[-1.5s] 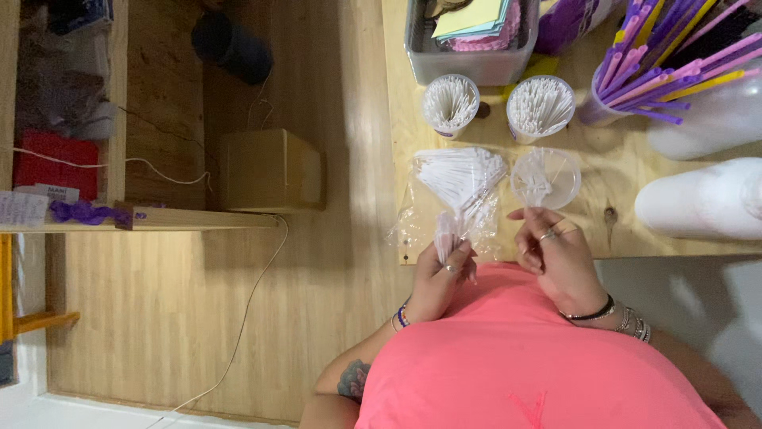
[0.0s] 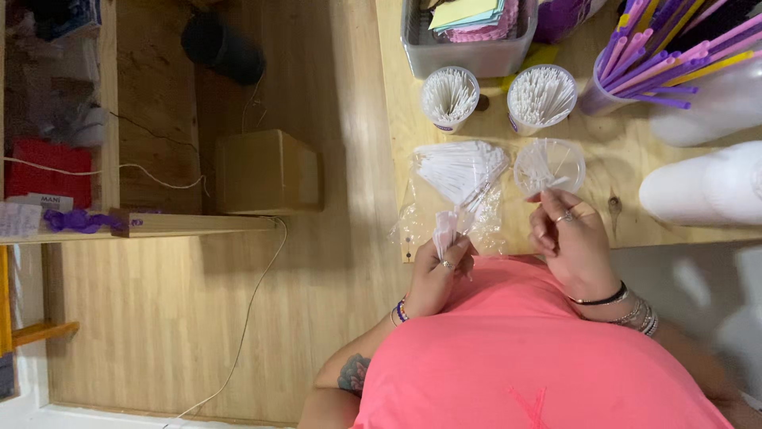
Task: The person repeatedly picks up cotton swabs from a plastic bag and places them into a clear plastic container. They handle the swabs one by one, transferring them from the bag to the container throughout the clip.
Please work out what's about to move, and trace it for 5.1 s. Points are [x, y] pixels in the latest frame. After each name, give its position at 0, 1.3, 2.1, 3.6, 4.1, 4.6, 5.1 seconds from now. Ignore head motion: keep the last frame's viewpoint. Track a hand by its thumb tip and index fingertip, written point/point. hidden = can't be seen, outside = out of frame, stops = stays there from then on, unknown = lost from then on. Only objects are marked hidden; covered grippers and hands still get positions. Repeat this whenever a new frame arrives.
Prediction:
bunch of white swabs: [450, 238] [457, 245] [466, 254] [479, 240] [465, 237] [465, 235] [473, 230]
left hand: [465, 242]/[475, 253] [473, 249]/[472, 273] [485, 255]/[491, 272] [488, 251]/[492, 251] [473, 246]/[482, 252] [474, 245]/[481, 257] [477, 244]/[485, 252]
right hand: [541, 193]/[532, 202] [512, 211]/[498, 217] [517, 213]/[489, 227] [490, 248]/[497, 254] [496, 227]/[487, 229] [488, 229]/[489, 241] [491, 233]/[491, 243]

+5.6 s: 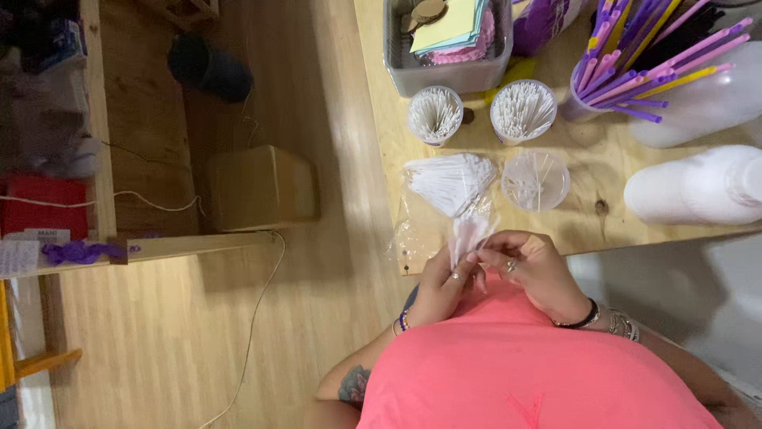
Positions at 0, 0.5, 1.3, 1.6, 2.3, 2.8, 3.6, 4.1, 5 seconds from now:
bunch of white swabs: [467, 238] [448, 238] [438, 240] [443, 239] [458, 239] [445, 241] [466, 238] [484, 247] [435, 267]
clear plastic cup: [535, 181] [535, 181] [534, 183] [538, 181] [521, 207] [530, 219] [540, 188] stops
white swab: hidden hidden hidden hidden hidden hidden [490, 251] [512, 255] hidden
left hand: [477, 254]/[486, 259] [456, 248]/[469, 256] [449, 249]/[462, 256] [455, 248]/[467, 257] [465, 249]/[478, 257] [451, 251]/[462, 261] [472, 257]/[479, 265] [492, 267]/[498, 268] [440, 280]/[448, 294]
right hand: [477, 250]/[479, 248] [520, 213]/[507, 227] [513, 192]/[543, 170] [516, 205]/[549, 176] [505, 200]/[531, 167] [565, 215]/[543, 177] [517, 215]/[530, 170] [495, 267]/[495, 258] [448, 267]/[448, 274]

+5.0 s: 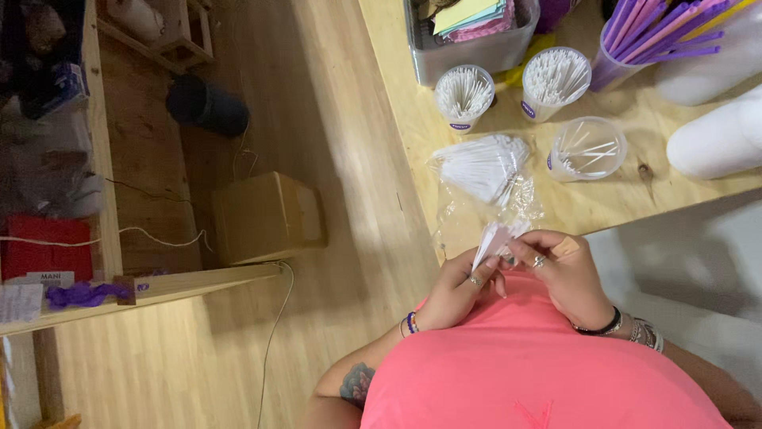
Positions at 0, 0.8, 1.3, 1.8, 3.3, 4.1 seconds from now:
bunch of white swabs: [491, 244] [494, 223] [531, 208] [517, 204] [522, 204] [529, 212]
left hand: [499, 257]/[509, 271] [501, 237]/[517, 250] [541, 222]/[554, 231] [523, 221]/[537, 232] [528, 223]/[546, 229] [537, 228]/[553, 235]
right hand: [505, 242]/[506, 250] [570, 180]/[560, 190] [545, 210]/[546, 217] [566, 178]/[559, 185] [566, 190]/[557, 198] [560, 196]/[559, 209]

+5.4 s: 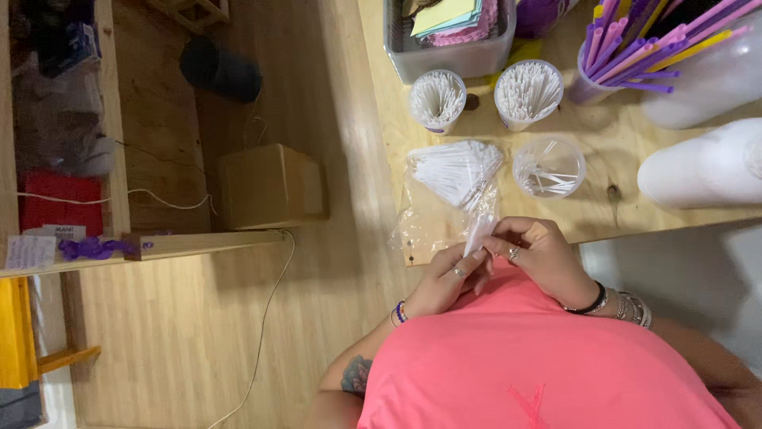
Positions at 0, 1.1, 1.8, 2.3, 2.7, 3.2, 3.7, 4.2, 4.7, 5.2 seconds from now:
bunch of white swabs: [479, 236] [479, 243] [482, 239] [480, 238] [483, 240] [471, 242] [475, 254] [479, 254] [477, 255] [469, 247]
left hand: [485, 249]/[494, 273] [487, 254]/[486, 291] [489, 253]/[490, 290] [485, 252]/[494, 281] [491, 257]/[490, 295] [478, 259]/[484, 288] [488, 267]/[489, 306] [496, 269]/[481, 315] [490, 260]/[486, 296] [478, 254]/[492, 266]
right hand: [475, 243]/[479, 248] [494, 232]/[497, 249] [487, 246]/[486, 249] [512, 221]/[507, 230] [480, 249]/[482, 253] [503, 223]/[493, 229] [500, 226]/[499, 240] [482, 254]/[489, 267] [482, 248]/[488, 252] [492, 236]/[493, 249]

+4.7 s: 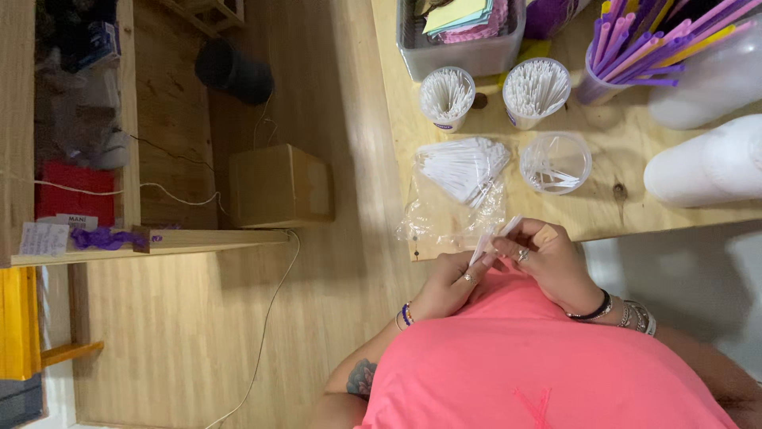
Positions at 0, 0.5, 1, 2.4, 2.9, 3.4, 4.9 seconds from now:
bunch of white swabs: [482, 247] [474, 241] [463, 234] [487, 236] [462, 231] [455, 228] [431, 223]
white swab: hidden hidden hidden [502, 225] [538, 188] hidden hidden
left hand: [496, 252]/[491, 288] [484, 248]/[497, 261] [475, 243]/[489, 256] [500, 247]/[495, 285] [477, 241]/[491, 269] [470, 240]/[481, 267] [440, 232]/[455, 257]
right hand: [488, 242]/[494, 246] [497, 230]/[499, 243] [512, 211]/[502, 217] [494, 233]/[499, 241] [534, 192]/[525, 210] [502, 229]/[498, 231] [548, 243]/[538, 231]

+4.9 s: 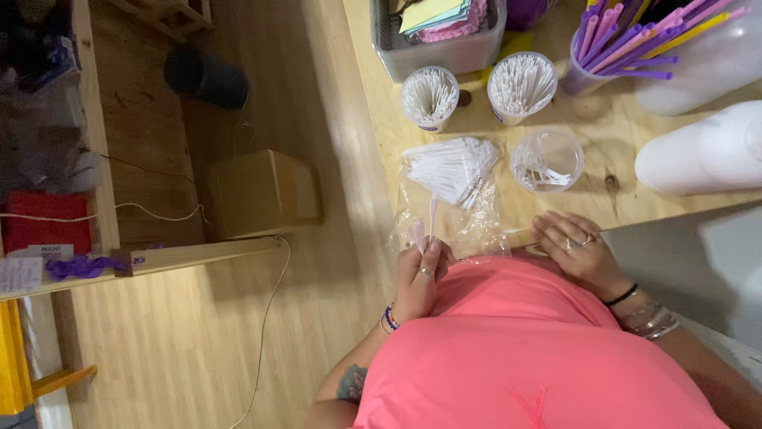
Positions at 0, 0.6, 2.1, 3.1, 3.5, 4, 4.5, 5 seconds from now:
bunch of white swabs: [424, 231] [463, 241] [483, 236] [477, 230] [496, 225] [461, 239] [475, 236] [481, 239]
left hand: [435, 241]/[451, 265] [468, 254]/[463, 276] [500, 245]/[487, 286] [494, 244]/[491, 277] [512, 236]/[507, 275] [471, 253]/[478, 288] [485, 249]/[486, 286] [490, 252]/[484, 287]
right hand: [544, 241]/[533, 229] [546, 249]/[530, 244] [496, 239]/[493, 242] [522, 196]/[500, 207] [496, 225]/[499, 239] [521, 185]/[493, 200] [493, 226]/[489, 235] [484, 243]/[484, 247]

